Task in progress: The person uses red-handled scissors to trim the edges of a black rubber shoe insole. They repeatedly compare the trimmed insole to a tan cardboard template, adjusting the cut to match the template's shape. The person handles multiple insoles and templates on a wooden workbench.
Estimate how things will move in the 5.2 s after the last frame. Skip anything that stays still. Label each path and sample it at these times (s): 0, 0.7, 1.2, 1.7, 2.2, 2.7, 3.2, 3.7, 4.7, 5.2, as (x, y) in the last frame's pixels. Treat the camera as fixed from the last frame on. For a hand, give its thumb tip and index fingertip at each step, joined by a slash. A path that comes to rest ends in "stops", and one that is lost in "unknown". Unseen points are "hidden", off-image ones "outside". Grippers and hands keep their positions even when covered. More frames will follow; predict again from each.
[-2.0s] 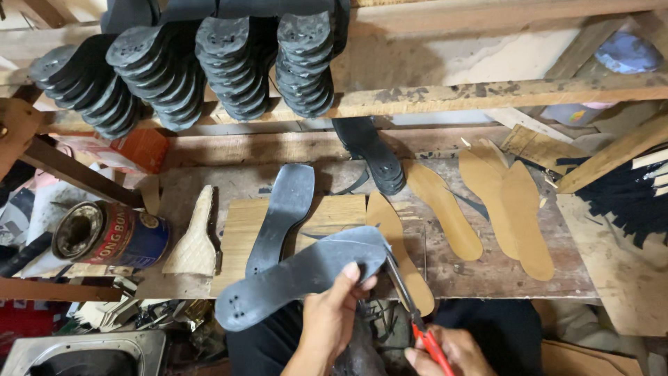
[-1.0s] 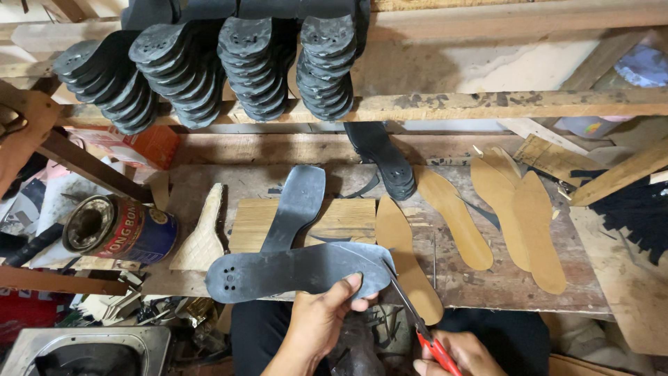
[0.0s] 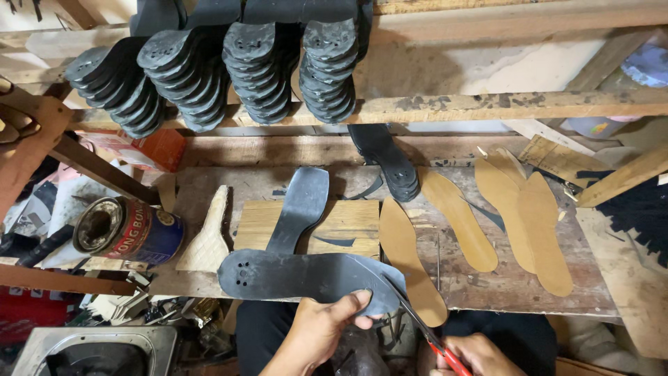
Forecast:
red-handled scissors: (430, 337) (427, 337) (428, 338) (425, 337) (426, 338) (429, 339) (428, 341) (424, 344) (427, 269) (427, 269)
black rubber insole: (312, 277) (322, 283) (323, 284) (333, 293) (341, 297) (347, 302) (345, 305) (354, 310) (348, 290) (380, 282)
left hand: (364, 294)/(367, 283) (372, 306)/(381, 301) (373, 307)/(382, 304) (383, 320)/(388, 316) (391, 335)/(396, 330) (393, 344)/(398, 329) (392, 350)/(395, 334) (386, 367)/(398, 348) (393, 322)/(400, 320) (331, 286)/(335, 271)
right hand: (446, 356)/(453, 366) (441, 372)/(450, 365) (448, 367)/(453, 368) (438, 373)/(448, 366) (434, 373)/(445, 365) (434, 374)/(445, 364) (438, 371)/(447, 361) (439, 367)/(451, 364) (422, 317)/(421, 313) (451, 272)/(457, 287)

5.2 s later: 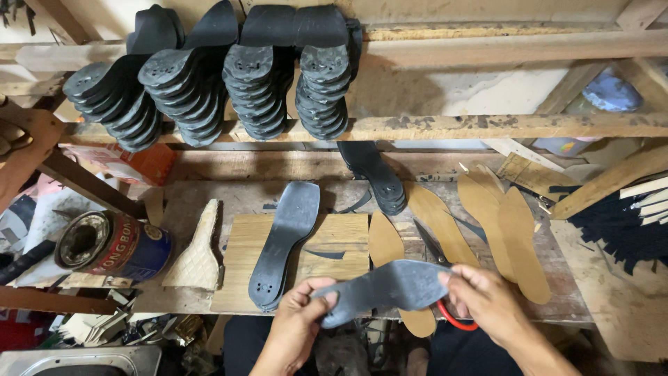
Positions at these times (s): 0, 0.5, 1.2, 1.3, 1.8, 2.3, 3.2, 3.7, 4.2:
black rubber insole: (378, 289) (381, 275) (374, 238) (375, 237) (366, 233) (386, 221) (446, 188) stops
left hand: (332, 294)/(335, 280) (350, 299)/(356, 277) (367, 281)/(370, 249) (368, 281)/(372, 249) (368, 276)/(368, 244) (384, 258)/(384, 231) (359, 218)/(361, 205) stops
right hand: (444, 279)/(450, 293) (436, 243)/(427, 240) (414, 249)/(413, 240) (414, 250)/(413, 241) (413, 251)/(412, 240) (391, 273)/(401, 234) (459, 217)/(465, 194) (455, 214)/(460, 191) (453, 218)/(459, 197)

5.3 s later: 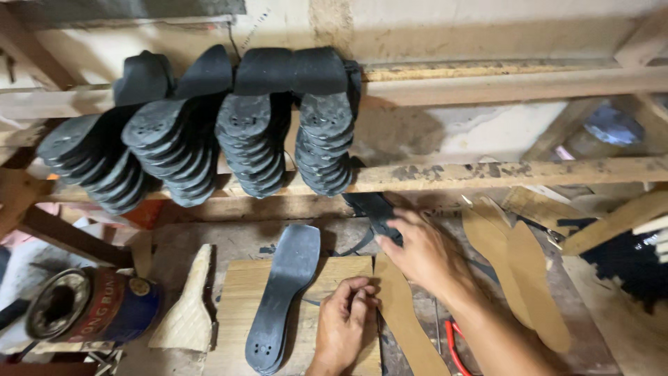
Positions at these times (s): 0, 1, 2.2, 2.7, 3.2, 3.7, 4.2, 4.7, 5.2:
black rubber insole: (281, 291) (281, 291) outside (358, 332) (348, 312) (354, 322) (363, 325) (372, 327) (366, 324)
tan cardboard template: (405, 319) (405, 319) (421, 374) outside outside outside outside outside outside
left hand: (361, 294)/(367, 283) (348, 360)/(355, 342) outside/(318, 373) outside outside/(363, 359) outside/(362, 363) outside/(371, 371) outside/(379, 370) outside/(374, 367)
right hand: (383, 240)/(393, 224) outside/(414, 357) outside outside outside outside outside outside outside

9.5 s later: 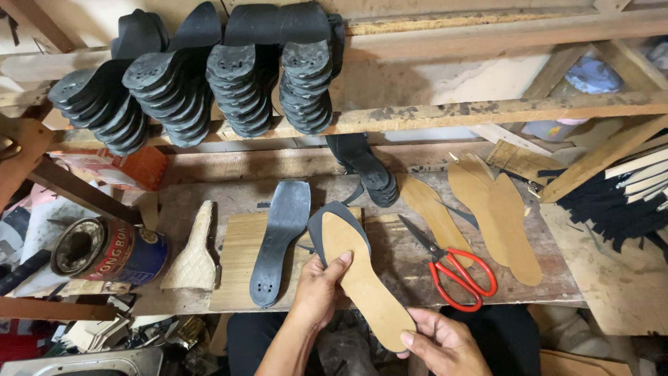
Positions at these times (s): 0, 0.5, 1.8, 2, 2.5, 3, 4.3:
black rubber insole: (341, 212) (343, 212) (358, 234) (357, 234) (358, 236) (358, 240) (356, 223)
tan cardboard template: (364, 282) (361, 288) (378, 298) (374, 298) (375, 301) (376, 303) (366, 296)
thin metal marking tool: hidden (440, 280) (392, 250) (385, 261) hidden hidden (392, 275)
left hand: (346, 255)/(352, 252) (346, 259)/(351, 255) (372, 273)/(377, 273) (369, 274)/(375, 272) (371, 276)/(378, 270) (374, 279)/(377, 280) (355, 270)/(361, 268)
right hand: (408, 334)/(399, 311) (448, 302)/(431, 282) (378, 258)/(375, 254) (367, 265)/(366, 263) (368, 255)/(368, 253) (372, 253)/(374, 250) (413, 283)/(404, 274)

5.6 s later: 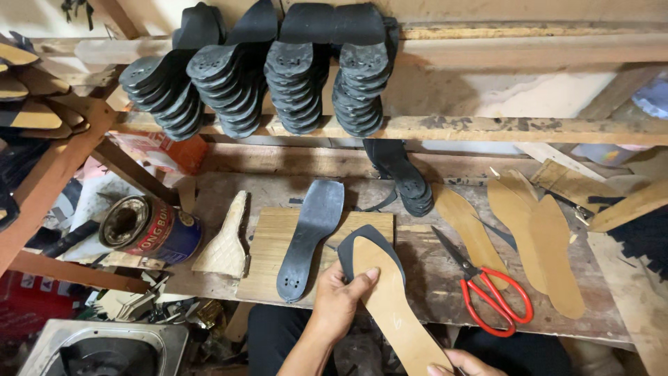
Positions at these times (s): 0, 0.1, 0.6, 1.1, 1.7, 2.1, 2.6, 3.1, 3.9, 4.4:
black rubber insole: (373, 235) (372, 234) (372, 234) (376, 229) (379, 236) (411, 271) (400, 281) (403, 272) (411, 255) (385, 237)
tan cardboard template: (392, 310) (392, 309) (390, 308) (396, 302) (396, 315) (415, 353) (413, 353) (415, 340) (412, 328) (397, 308)
thin metal marking tool: hidden hidden hidden hidden hidden (429, 310) (441, 297) (454, 283) (439, 293) (415, 329)
left hand: (375, 273)/(376, 264) (374, 272)/(376, 262) (373, 270)/(374, 259) (377, 262)/(377, 248) (379, 272)/(377, 256) (409, 313)/(414, 295) (409, 320)/(417, 297) (414, 309)/(420, 290) (405, 293)/(409, 275) (383, 274)/(384, 258)
right hand: (428, 365)/(431, 356) (430, 364)/(434, 355) (429, 367)/(430, 354) (434, 352)/(423, 346) (439, 359)/(436, 334) (452, 323)/(439, 307) (436, 306)/(430, 297) (446, 281)/(440, 272) (444, 295)/(442, 287) (420, 363)/(416, 336)

